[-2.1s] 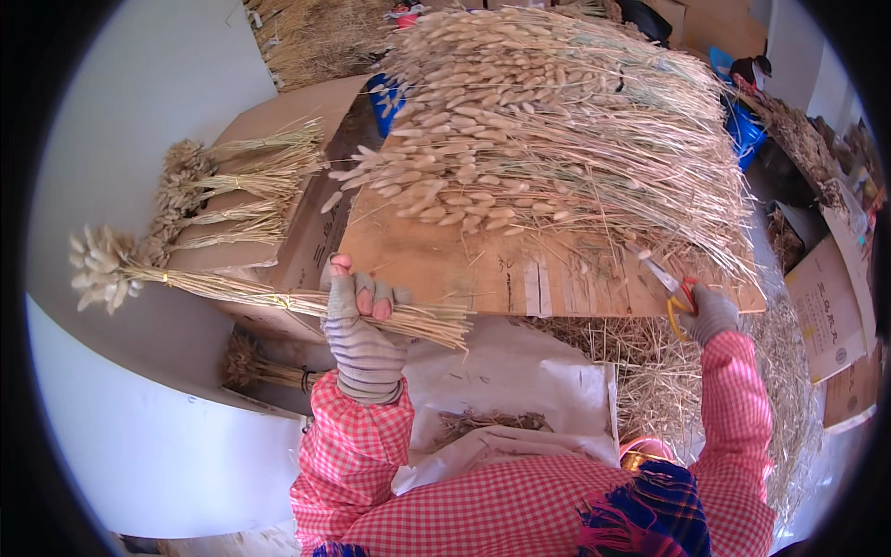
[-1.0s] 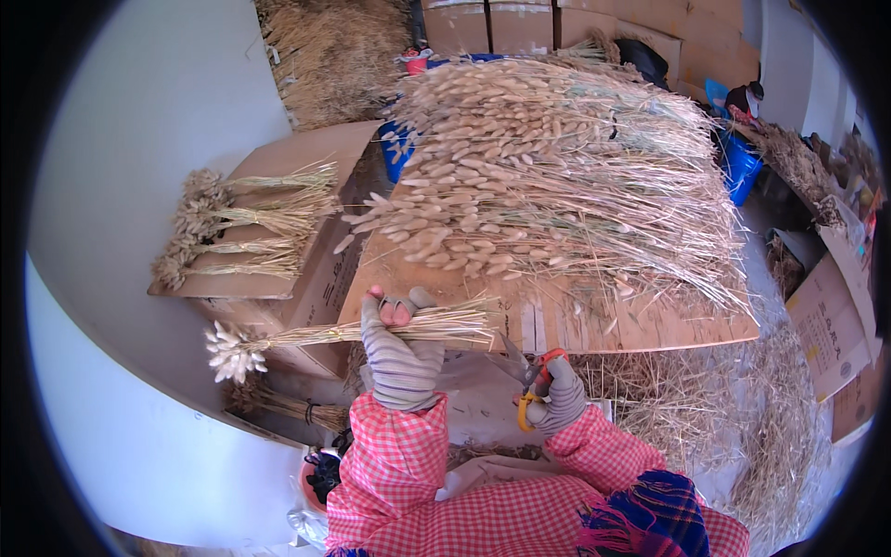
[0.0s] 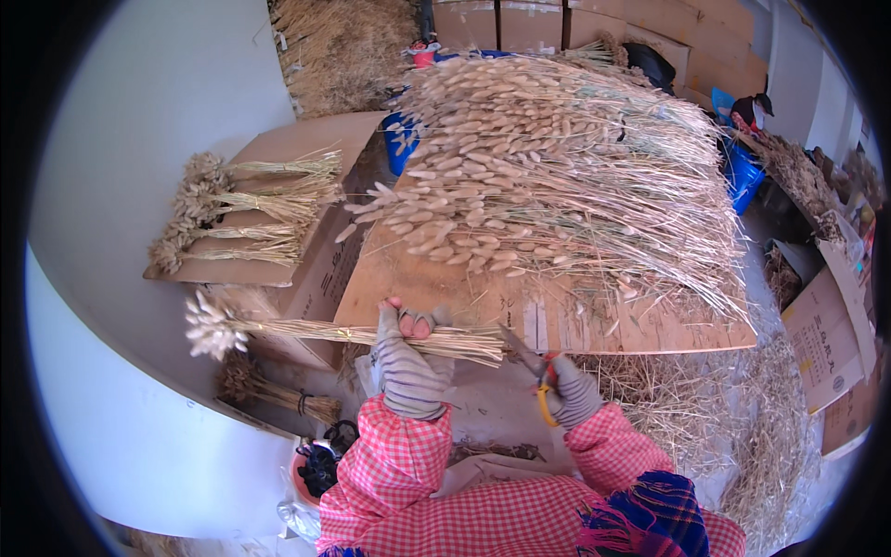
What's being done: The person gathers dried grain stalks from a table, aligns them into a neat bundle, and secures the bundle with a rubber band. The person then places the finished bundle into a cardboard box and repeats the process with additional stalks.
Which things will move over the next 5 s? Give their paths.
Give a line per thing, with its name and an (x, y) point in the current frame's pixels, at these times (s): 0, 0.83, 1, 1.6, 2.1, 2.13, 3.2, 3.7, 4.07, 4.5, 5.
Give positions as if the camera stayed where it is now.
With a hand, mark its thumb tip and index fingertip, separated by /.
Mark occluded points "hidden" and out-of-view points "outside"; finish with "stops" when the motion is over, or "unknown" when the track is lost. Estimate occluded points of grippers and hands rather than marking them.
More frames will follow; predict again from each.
tied bundle of dried grass stalks: (341, 333) (323, 299) (319, 295) (312, 289) (348, 208) (339, 207) hidden hidden hidden hidden hidden
scissors with red and yellow handles: (537, 369) (617, 304) stops
left hand: (383, 303)/(395, 305) (439, 321)/(443, 317) (436, 323)/(441, 320) (430, 330)/(434, 331) (408, 347)/(415, 328) (406, 352)/(415, 334) (474, 414)/(484, 411) (473, 414)/(480, 414) (473, 418)/(481, 417) (471, 420)/(480, 417) (470, 419)/(472, 415)
right hand: (543, 385)/(546, 361) (524, 391)/(519, 379) (496, 390)/(494, 376) (497, 400)/(497, 362) (463, 340)/(458, 312) (458, 327)/(453, 298) (525, 362)/(520, 339) (586, 252)/(590, 222) (588, 218)/(591, 187) (595, 191)/(602, 171) (581, 195)/(586, 173)

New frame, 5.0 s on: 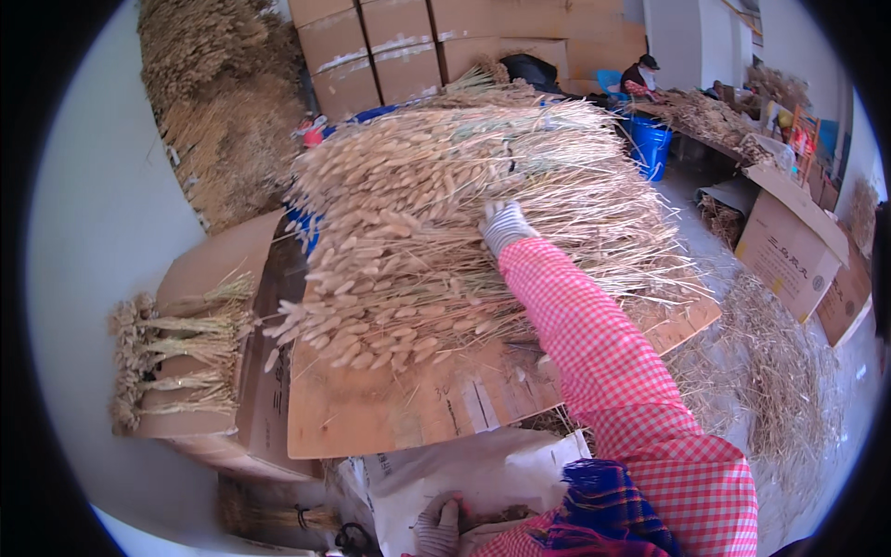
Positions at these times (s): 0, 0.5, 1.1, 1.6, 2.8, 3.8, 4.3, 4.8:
single dried grass stalk: hidden hidden hidden hidden hidden hidden (537, 278) (622, 249)
left hand: (454, 504)/(455, 497) (456, 503)/(458, 495) (459, 503)/(459, 492) (461, 503)/(469, 497) (506, 461)/(514, 451) (496, 488)/(502, 479) (489, 491)/(496, 480) (512, 438)/(520, 429)
right hand: (487, 244)/(486, 218) (499, 246)/(491, 228) (507, 257)/(508, 233) (507, 280)/(500, 266) (529, 292)/(518, 280) (516, 306)/(513, 292) (537, 284)/(532, 274) (612, 268)/(613, 251)

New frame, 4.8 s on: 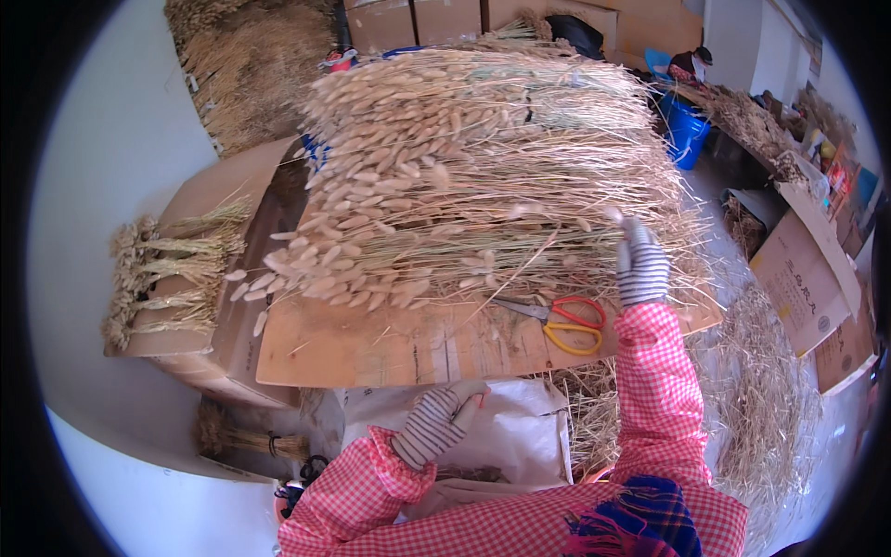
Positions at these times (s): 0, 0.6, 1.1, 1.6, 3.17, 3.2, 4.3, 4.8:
single dried grass stalk: (629, 223) (631, 273) (563, 313) (497, 357) (515, 347) (515, 348) (501, 247) (501, 245)
left hand: (473, 399)/(484, 391) (500, 392)/(507, 386) (466, 410)/(474, 405) (492, 347)/(496, 364) (516, 354)/(525, 351) (516, 354)/(524, 351) (501, 284)/(507, 245) (496, 275)/(504, 241)
right hand: (615, 241)/(619, 222) (634, 291)/(630, 278) (601, 342)/(597, 333) (526, 402)/(522, 390) (590, 369)/(585, 354) (591, 361)/(585, 343) (631, 445)/(633, 438) (658, 491)/(661, 487)

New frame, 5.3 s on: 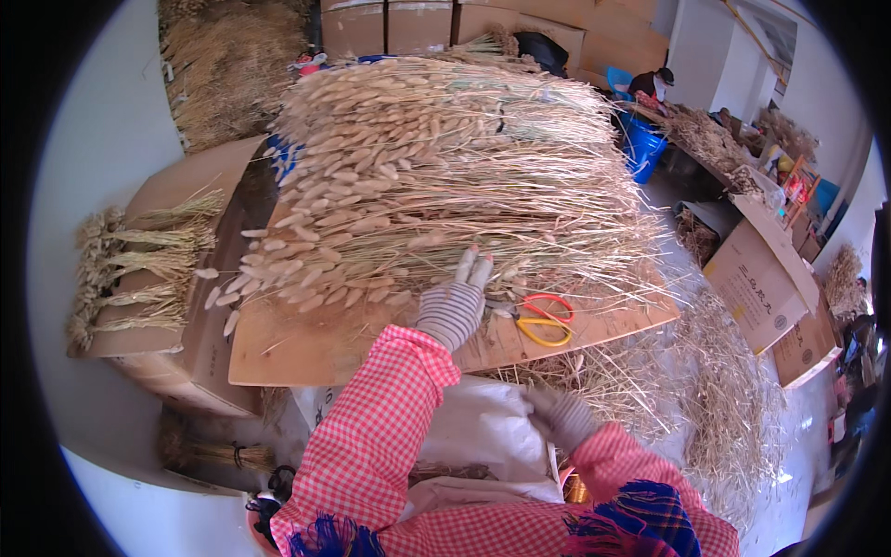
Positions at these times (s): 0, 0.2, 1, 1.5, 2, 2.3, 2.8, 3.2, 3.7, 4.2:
handful of loose greenish grass stalks: hidden (415, 262) (415, 262) (395, 264) (398, 267) (408, 291) (415, 290) (415, 290) (415, 290) hidden
left hand: (474, 294)/(483, 258) (464, 321)/(472, 281) (416, 444)/(421, 422) (422, 449)/(425, 428) (414, 449)/(417, 428) (394, 435)/(394, 414) (385, 435)/(387, 416) (389, 440)/(394, 422) (363, 425)/(372, 417) (368, 416)/(376, 404)
right hand: (532, 415)/(526, 397) (518, 299)/(515, 268) (495, 214)/(500, 207) (478, 260)/(472, 235) (502, 270)/(492, 246) (500, 291)/(489, 260) (405, 357)/(396, 349) (416, 372)/(408, 363) (434, 433)/(425, 413) (382, 324)/(380, 317)

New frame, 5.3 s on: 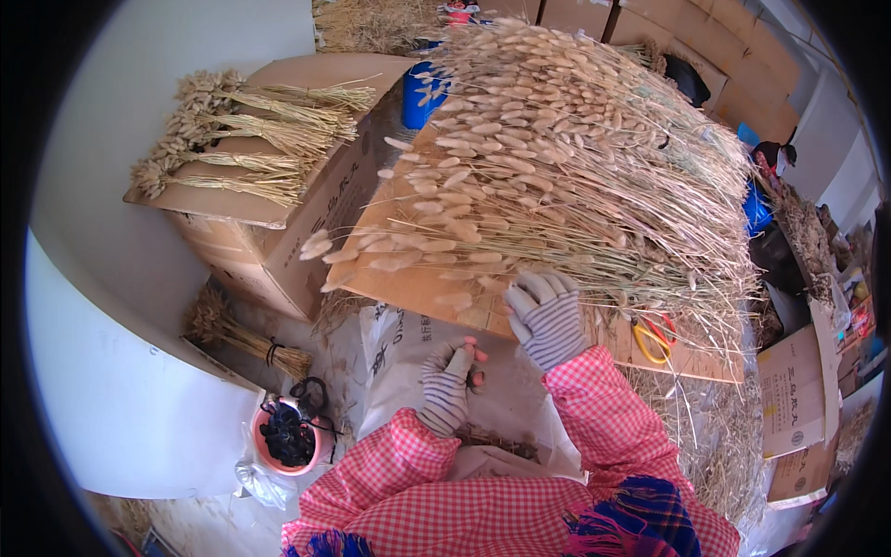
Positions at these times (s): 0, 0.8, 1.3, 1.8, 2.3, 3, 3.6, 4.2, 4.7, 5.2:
small bunch of dried grass stalks: (498, 338) (477, 336) (433, 340) (461, 350) (461, 346) (451, 328) (458, 325) (443, 326) (469, 332) (460, 324)
left hand: (468, 347)/(472, 342) (433, 333)/(440, 333) (393, 344)/(401, 338) (428, 357)/(430, 357) (432, 352)/(435, 353) (417, 327)/(420, 324) (426, 312)/(432, 313) (423, 328)/(420, 316) (436, 331)/(440, 328) (434, 327)/(439, 322)
right hand: (510, 313)/(509, 295) (519, 327)/(514, 303) (457, 345)/(452, 332) (519, 319)/(522, 302) (488, 305)/(479, 296) (477, 336)/(473, 321) (511, 329)/(506, 321) (417, 332)/(414, 313) (504, 286)/(502, 270) (456, 325)/(456, 319)

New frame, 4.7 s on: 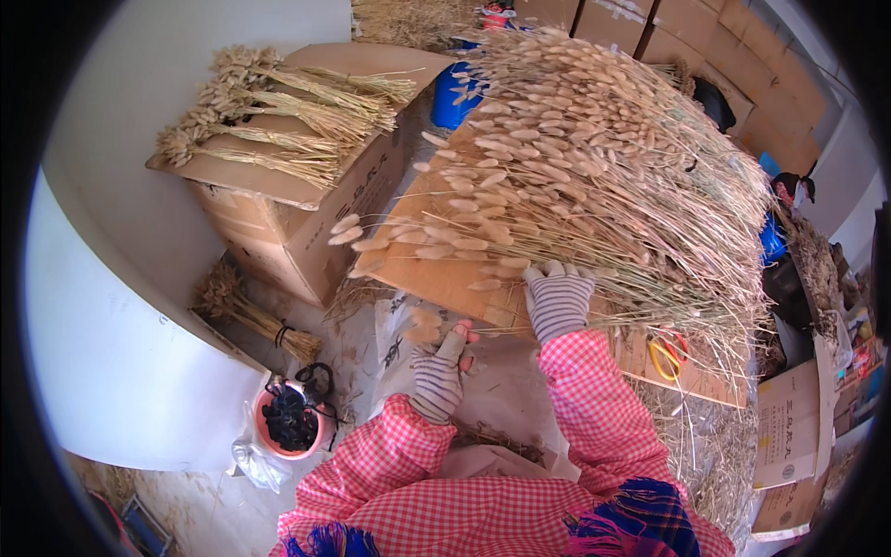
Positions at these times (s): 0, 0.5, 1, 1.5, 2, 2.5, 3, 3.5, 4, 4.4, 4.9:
small bunch of dried grass stalks: (494, 331) (486, 324) (476, 322) (469, 327) (463, 331) (478, 329) (488, 331) (469, 312) (564, 258) (590, 256) (580, 258)
left hand: (462, 327)/(465, 325) (461, 324)/(465, 319) (436, 310)/(437, 313) (433, 319)/(429, 315) (432, 322)/(426, 315) (439, 320)/(442, 326) (438, 322)/(442, 327) (454, 318)/(452, 312) (557, 418)/(571, 403) (565, 390)/(575, 375) (559, 386)/(561, 377)
right hand: (530, 291)/(529, 274) (482, 324)/(482, 317) (546, 328)/(541, 315) (593, 338)/(597, 315) (432, 338)/(429, 313) (614, 255)/(567, 233) (729, 358)/(739, 313) (476, 322)/(478, 309) (559, 266)/(542, 266) (580, 267)/(559, 269) (572, 270)/(552, 272)

